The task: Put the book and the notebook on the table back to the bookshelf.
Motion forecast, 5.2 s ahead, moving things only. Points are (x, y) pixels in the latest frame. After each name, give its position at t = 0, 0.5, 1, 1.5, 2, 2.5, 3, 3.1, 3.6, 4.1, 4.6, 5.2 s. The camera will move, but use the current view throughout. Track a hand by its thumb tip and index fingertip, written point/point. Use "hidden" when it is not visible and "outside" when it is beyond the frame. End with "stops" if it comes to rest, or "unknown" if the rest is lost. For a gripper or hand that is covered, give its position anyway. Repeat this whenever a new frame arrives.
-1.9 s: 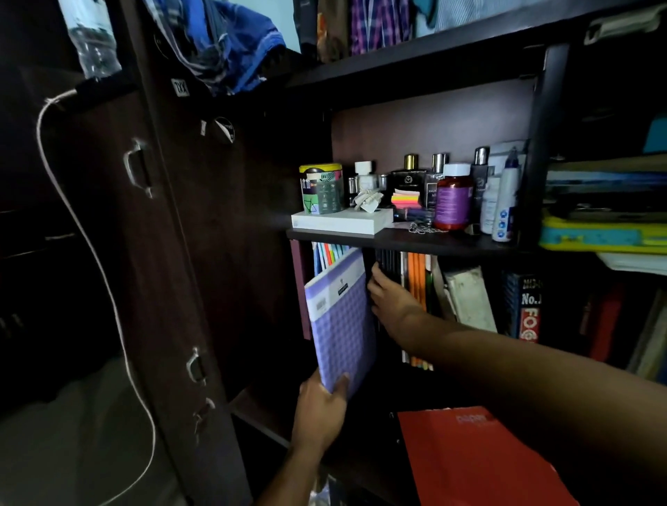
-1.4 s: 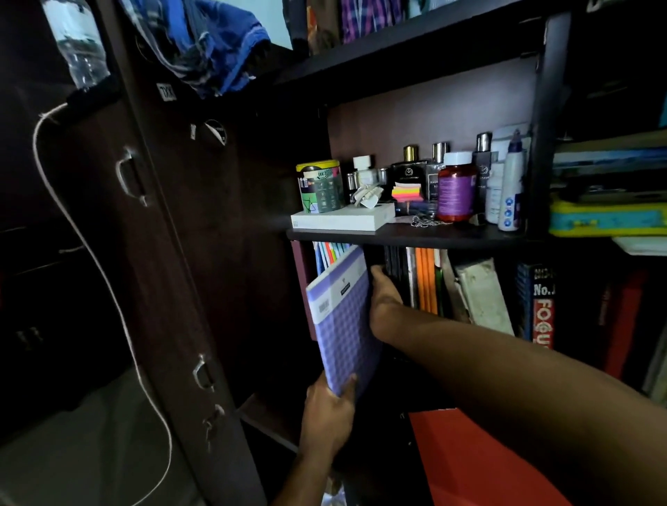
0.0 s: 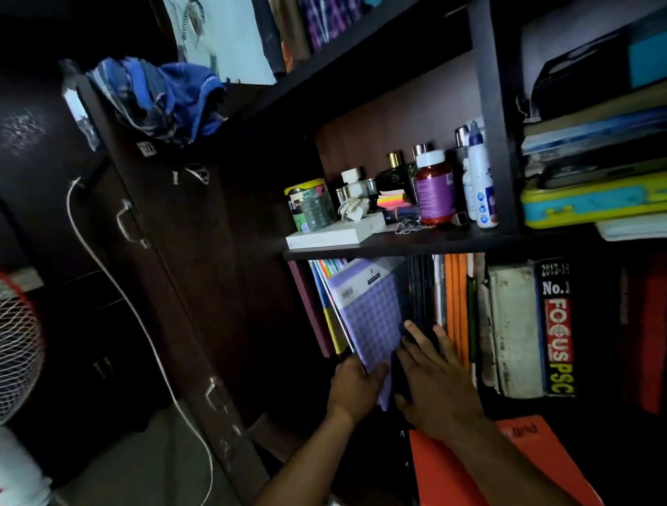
purple checked notebook: (373, 318) (373, 306) (358, 296) stops
red Papergrid notebook: (500, 469) (500, 469) (500, 469) outside (358, 373) (369, 348) (370, 346) (361, 347) (382, 326) (399, 307) (396, 299) (378, 298)
bunch of orange-spined notebooks: (456, 297) (457, 302) (457, 299) (467, 304) (467, 304) (467, 304) (459, 300) (459, 299) (454, 297) (453, 305) (442, 303) (422, 304)
left hand: (387, 364)/(380, 366) (388, 356)/(377, 354) (401, 381)/(398, 387) (397, 438)/(378, 403) (342, 372)/(311, 343) (350, 388)/(347, 372) (362, 382)/(346, 357) (355, 382)/(342, 357) (390, 360)/(372, 335) (401, 325)/(406, 324) (411, 330)/(391, 306) (397, 327)/(380, 312)
right hand: (398, 401)/(403, 353) (399, 399)/(403, 361) (399, 369)/(395, 358) (412, 362)/(409, 361) (388, 359)/(397, 344) (413, 344)/(423, 323) (443, 337)/(451, 323) (443, 337)/(459, 313) (441, 344)/(481, 301) (431, 362)/(481, 317) (433, 358)/(468, 312) (430, 353)/(456, 304)

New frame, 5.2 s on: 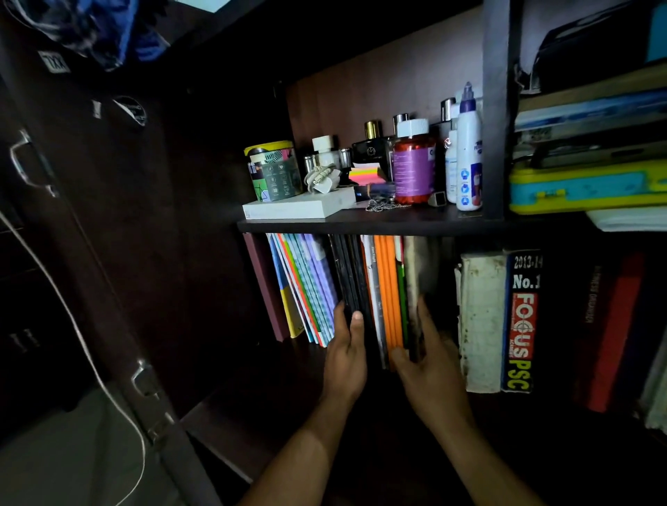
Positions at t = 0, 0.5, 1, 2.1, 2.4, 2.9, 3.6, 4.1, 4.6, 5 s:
red Papergrid notebook: (340, 282) (328, 274) (328, 274) hidden hidden hidden hidden hidden hidden hidden
bunch of orange-spined notebooks: (389, 290) (380, 293) (376, 294) (374, 297) stops
left hand: (358, 314)/(341, 296) (352, 317)/(318, 282) (356, 313)/(324, 278) (356, 326)/(338, 276) (360, 322)/(340, 278) unknown
right hand: (391, 344)/(423, 293) (385, 349)/(425, 297) (383, 356)/(414, 302) (369, 361)/(399, 312) (370, 419)/(402, 342) unknown

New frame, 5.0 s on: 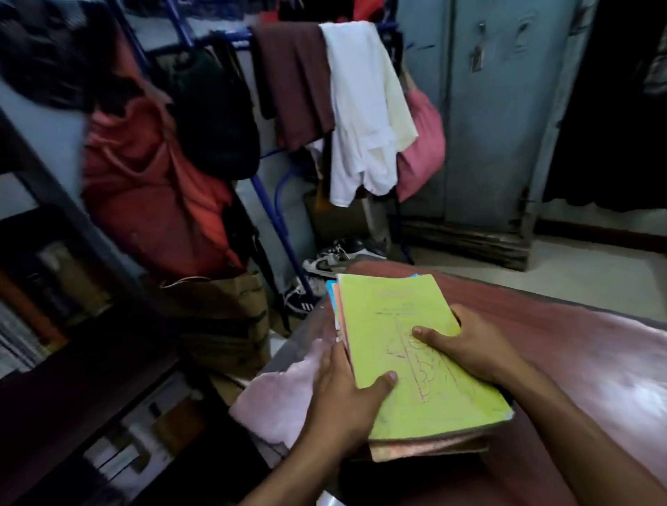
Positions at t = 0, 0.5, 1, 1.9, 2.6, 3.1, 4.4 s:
lime green book: (417, 355) (386, 340) (9, 486) outside hidden hidden outside
orange Footprints without Feet book: (422, 449) (403, 452) outside outside outside outside outside
teal Classmate notebook: (332, 292) (294, 275) outside outside outside stops
left hand: (397, 371)/(363, 340) (355, 342)/(326, 341) outside outside unknown
right hand: (413, 326)/(433, 321) (392, 301)/(410, 280) (51, 431)/(62, 391) outside outside outside outside

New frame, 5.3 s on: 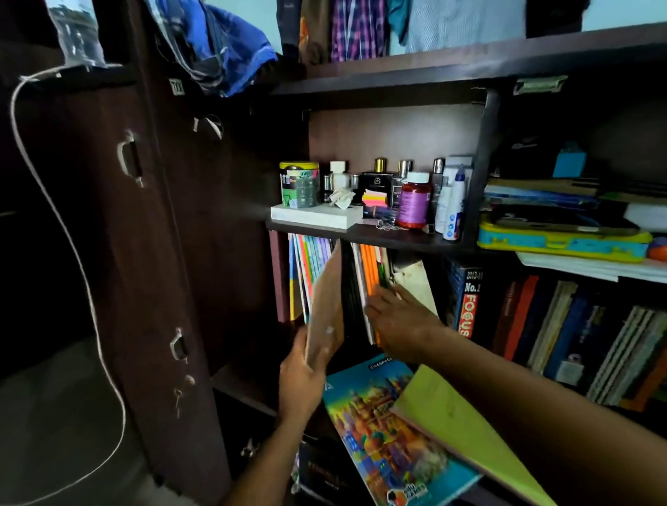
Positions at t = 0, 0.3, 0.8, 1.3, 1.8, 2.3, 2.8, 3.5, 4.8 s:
lime green book: (464, 433) (464, 433) (509, 458) (547, 486) (433, 335) (286, 263) (296, 267) (318, 264) (347, 266)
orange Footprints without Feet book: (326, 311) (329, 310) (368, 370) (444, 381) (364, 359) (304, 328) (315, 329) (338, 323) (361, 325)
teal Classmate notebook: (394, 433) (394, 433) (394, 433) (394, 433) (394, 433) (394, 433) (436, 431) (467, 397) (467, 397)
bunch of orange-spined notebooks: (370, 273) (370, 273) (395, 279) (395, 279) (395, 279) (395, 279) (395, 279) (390, 289) (438, 278)
left hand: (328, 339)/(311, 321) (316, 340)/(313, 331) (363, 389)/(364, 394) (430, 411)/(376, 357) (359, 378)/(342, 361) (300, 355)/(280, 336) (311, 352)/(285, 331) (333, 345)/(312, 333) (350, 354)/(339, 357)
right hand: (380, 335)/(367, 302) (380, 329)/(369, 308) (488, 410)/(517, 411) (500, 369)/(503, 355) (411, 372)/(412, 334) (378, 329)/(370, 313) (366, 415)/(354, 387) (384, 303)/(369, 291) (376, 317)/(387, 322)

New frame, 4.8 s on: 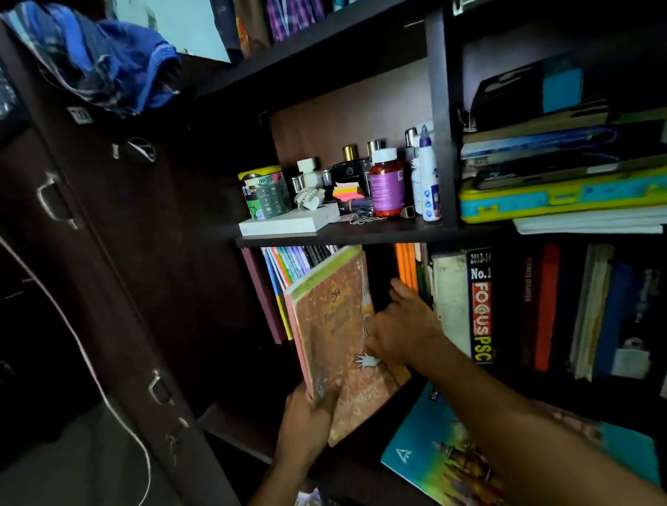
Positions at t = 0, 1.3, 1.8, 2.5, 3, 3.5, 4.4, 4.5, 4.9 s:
orange Footprints without Feet book: (344, 339) (361, 297) (360, 291) (365, 285) (356, 292) stops
teal Classmate notebook: (479, 459) (479, 459) (479, 459) (479, 459) (504, 423) (471, 460) (521, 482) (517, 457) (446, 403)
bunch of orange-spined notebooks: (407, 271) (409, 271) (406, 272) (402, 276) (404, 277) (366, 291) stops
left hand: (340, 375)/(332, 378) (375, 352)/(375, 351) (381, 348)/(378, 326) (376, 331)/(359, 323) (436, 440)/(409, 404) (426, 424)/(408, 393) (393, 370)/(362, 361) (397, 382)/(371, 368) (371, 402)/(362, 386)
right hand: (364, 327)/(383, 330) (379, 354)/(379, 342) (385, 369)/(389, 342) (387, 355)/(390, 336) (384, 341)/(386, 328) (379, 357)/(380, 355) (431, 345)/(439, 344) (444, 325)/(449, 317) (418, 356)/(435, 307)

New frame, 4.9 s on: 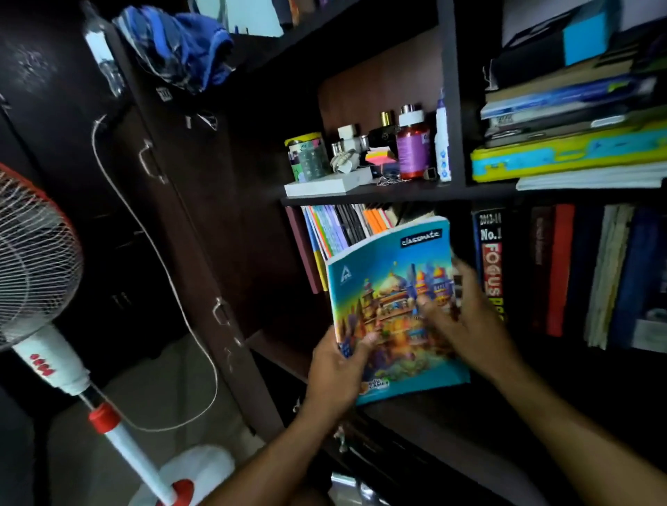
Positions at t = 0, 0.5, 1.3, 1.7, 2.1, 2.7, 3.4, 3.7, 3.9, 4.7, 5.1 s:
teal Classmate notebook: (396, 311) (370, 304) (316, 287) (313, 287) (322, 287) (287, 274) (278, 267) (283, 269) (294, 264) (269, 271) (275, 267)
left hand: (371, 333)/(366, 320) (364, 348)/(363, 336) (319, 331)/(319, 323) (319, 334)/(317, 327) (319, 330)/(318, 323) (293, 310)/(292, 306) (288, 304)/(286, 298) (291, 305)/(288, 299) (295, 306)/(290, 297) (284, 303)/(282, 301) (282, 303)/(279, 298)
right hand: (417, 301)/(444, 262) (405, 354)/(419, 283) (415, 338)/(413, 316) (394, 338)/(397, 310) (385, 328)/(400, 293) (376, 331)/(383, 323) (322, 313)/(323, 286) (356, 300)/(348, 278) (394, 304)/(384, 279) (339, 299)/(326, 265) (333, 264)/(313, 245)

